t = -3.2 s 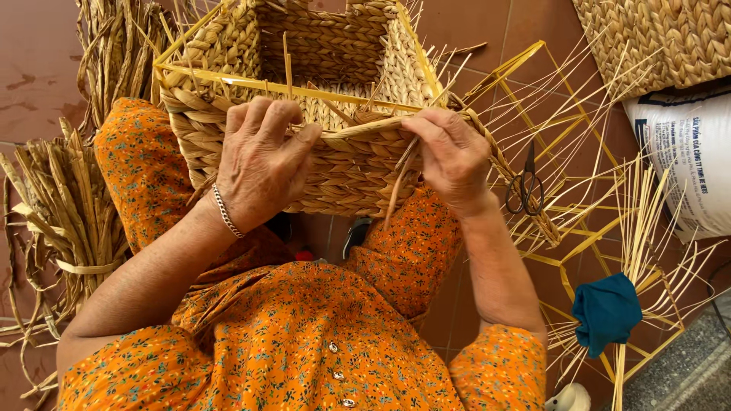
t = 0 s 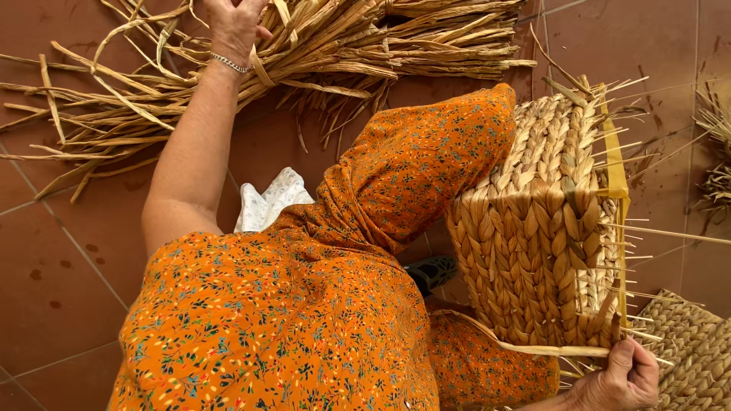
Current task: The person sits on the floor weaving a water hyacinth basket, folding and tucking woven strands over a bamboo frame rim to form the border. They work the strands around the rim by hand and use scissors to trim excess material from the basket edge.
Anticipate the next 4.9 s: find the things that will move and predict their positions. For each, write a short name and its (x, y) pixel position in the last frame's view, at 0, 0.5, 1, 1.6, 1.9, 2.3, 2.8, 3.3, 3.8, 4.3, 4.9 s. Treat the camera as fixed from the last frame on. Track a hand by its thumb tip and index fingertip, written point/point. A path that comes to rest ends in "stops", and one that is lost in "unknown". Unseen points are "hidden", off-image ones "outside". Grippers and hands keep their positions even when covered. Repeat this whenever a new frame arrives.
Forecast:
woven water hyacinth basket: (537, 223) (537, 222) (533, 221) (522, 216) (531, 212) (555, 219) (542, 206) (538, 201) (546, 211) (540, 207) (534, 211)
long water hyacinth strand: hidden hidden outside (615, 226) (684, 178) (488, 190) (478, 165) (460, 181) (464, 188) (436, 179) (449, 216)
short water hyacinth strand: (531, 348) (530, 345) (518, 332) (499, 300) (494, 298) (503, 300) (496, 296) (523, 288) (571, 285) (548, 275) (581, 289)
right hand: (621, 344)/(622, 345) (620, 342)/(622, 342) (606, 327)/(609, 330) (567, 299)/(577, 308) (556, 289)/(565, 301) (540, 292)/(549, 303) (550, 297)/(558, 300) (567, 272)/(566, 279) (544, 298)/(574, 290) (542, 289)/(572, 282) (527, 292)/(559, 279)

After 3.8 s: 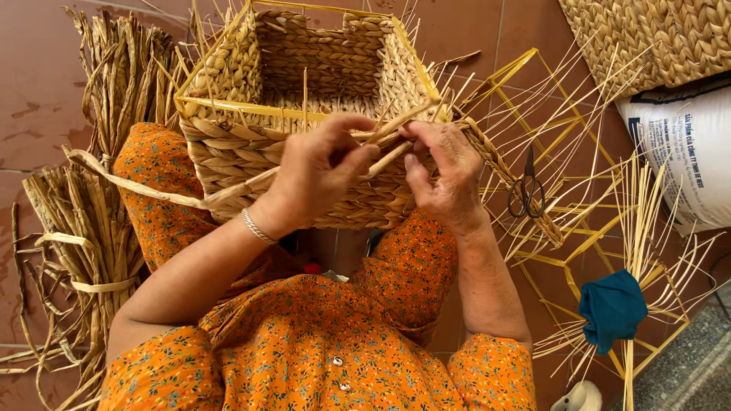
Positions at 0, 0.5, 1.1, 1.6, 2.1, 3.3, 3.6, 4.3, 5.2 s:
long water hyacinth strand: (234, 192) (222, 209) (282, 204) (284, 208) (287, 203) (290, 200) (286, 198) (369, 148) (213, 170)
short water hyacinth strand: (397, 123) (389, 135) (421, 108) (388, 160) (358, 106) (342, 137) hidden hidden hidden
left hand: (368, 146)/(366, 119) (387, 156)/(381, 138) (374, 108)/(388, 107) (389, 126)/(396, 133) (324, 57)/(304, 49) (348, 131)/(343, 136) (337, 144)/(327, 140) (354, 147)/(333, 149) (337, 145)/(355, 128)
right hand: (411, 150)/(406, 122) (405, 146)/(397, 120) (405, 160)/(399, 126) (408, 178)/(418, 147) (399, 135)/(411, 127) (401, 145)/(405, 132) (431, 153)/(431, 143) (429, 175)/(424, 167) (421, 131)/(439, 136)

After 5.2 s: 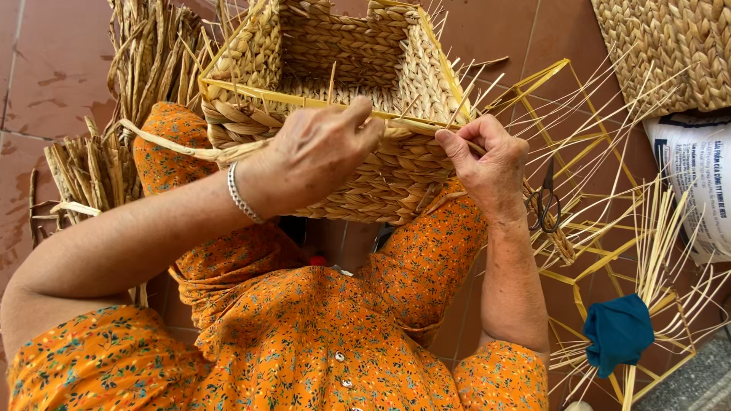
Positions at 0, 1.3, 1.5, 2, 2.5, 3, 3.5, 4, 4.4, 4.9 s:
woven water hyacinth basket: (331, 114) (336, 120) (335, 116) (337, 109) (331, 110) (333, 111) (339, 117) (391, 98) (355, 62) (381, 104)
long water hyacinth strand: (228, 153) (291, 124) (183, 124) (255, 136) (236, 141) (214, 162) (180, 153) (355, 199) hidden hidden
left hand: (354, 139)/(374, 124) (364, 119)/(365, 121) (365, 105)/(359, 110) (387, 93)/(382, 92) (371, 97)/(366, 105) (380, 121)/(376, 116) (393, 126)/(385, 118) (447, 87)/(437, 82) (402, 55)/(385, 57) (452, 99)/(438, 89)
right hand: (440, 133)/(458, 140) (441, 136)/(457, 142) (442, 136)/(459, 143) (459, 33)/(461, 33) (340, 106)/(336, 102) (370, 85)/(364, 83) (372, 100)/(359, 102) (431, 57)/(424, 51) outside outside/(606, 10)

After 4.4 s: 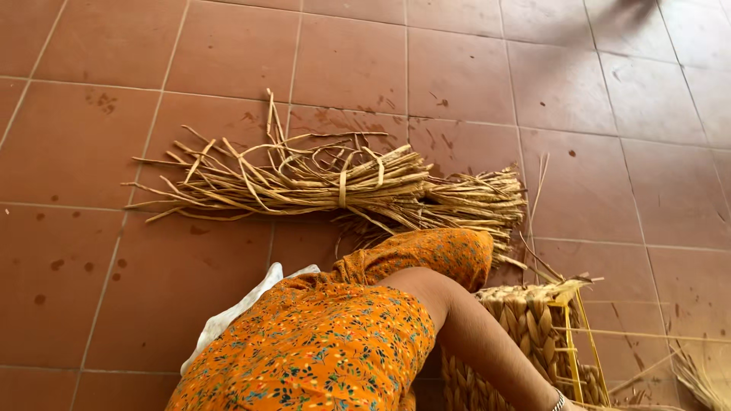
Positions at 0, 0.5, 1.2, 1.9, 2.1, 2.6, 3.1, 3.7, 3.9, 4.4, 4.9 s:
woven water hyacinth basket: (525, 348) (505, 387) (501, 348) (500, 351) (496, 349) (498, 344) (491, 343) (499, 351) (501, 350) (502, 350) (500, 345)
left hand: (559, 402)/(550, 385) outside outside outside outside outside outside outside outside outside outside
right hand: (654, 365)/(642, 373) outside outside outside outside outside outside outside outside outside outside

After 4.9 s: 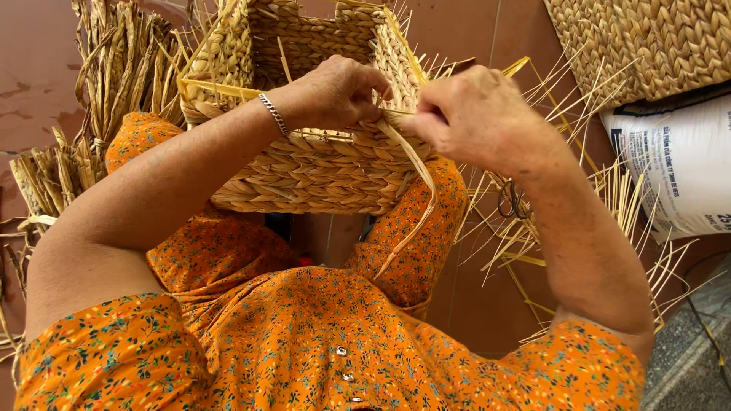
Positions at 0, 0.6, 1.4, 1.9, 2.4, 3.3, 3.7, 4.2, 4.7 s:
woven water hyacinth basket: (306, 112) (305, 112) (302, 110) (306, 108) (294, 113) (292, 114) (310, 113) (322, 116) (326, 116)
long water hyacinth strand: (405, 121) (430, 145) (467, 192) (509, 247) (480, 195) (427, 121) (407, 117) (411, 137) (412, 123)
left hand: (376, 117)/(387, 98) (377, 112)/(386, 97) (378, 109)/(388, 95) (374, 110)/(382, 96) (359, 94)/(355, 97) (351, 82)/(353, 77) (370, 88)/(369, 79) (385, 84)/(386, 76) (393, 79)/(393, 62)
right hand: (411, 130)/(433, 124) (439, 156)/(447, 150) (520, 271)/(518, 248) (582, 351)/(582, 323) (566, 267)/(572, 258) (374, 167)/(388, 111) (422, 122)/(410, 114) (395, 117)/(407, 100) (411, 91)/(407, 96)

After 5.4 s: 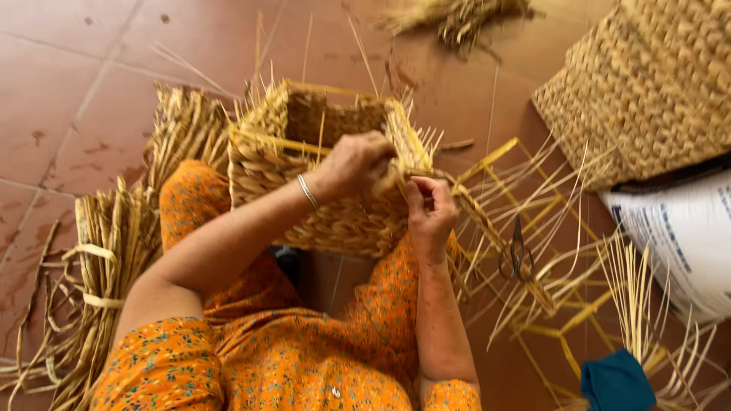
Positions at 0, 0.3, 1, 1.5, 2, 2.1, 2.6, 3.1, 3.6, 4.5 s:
woven water hyacinth basket: (326, 171) (324, 165) (317, 164) (315, 163) (313, 166) (316, 166) (313, 165) (315, 165) (309, 166) (316, 178)
long water hyacinth strand: (400, 171) (368, 142) (415, 194) (456, 189) (402, 189) (409, 184) (429, 190) (433, 176) (408, 208) (465, 218)
left hand: (386, 161)/(393, 153) (386, 149)/(386, 135) (394, 174)/(391, 170) (384, 176)/(385, 171) (379, 166)/(377, 165) (386, 164)/(389, 151) (395, 173)/(407, 172) (404, 180)/(406, 167) (391, 176)/(397, 166) (405, 180)/(407, 172)
right hand: (410, 182)/(414, 178) (377, 206)/(381, 199) (390, 186)/(395, 180) (418, 179)/(434, 171) (404, 190)/(416, 203) (413, 198)/(427, 192) (448, 197)/(457, 192) (451, 174)/(451, 171) (413, 190)/(422, 202) (505, 213)/(508, 209)

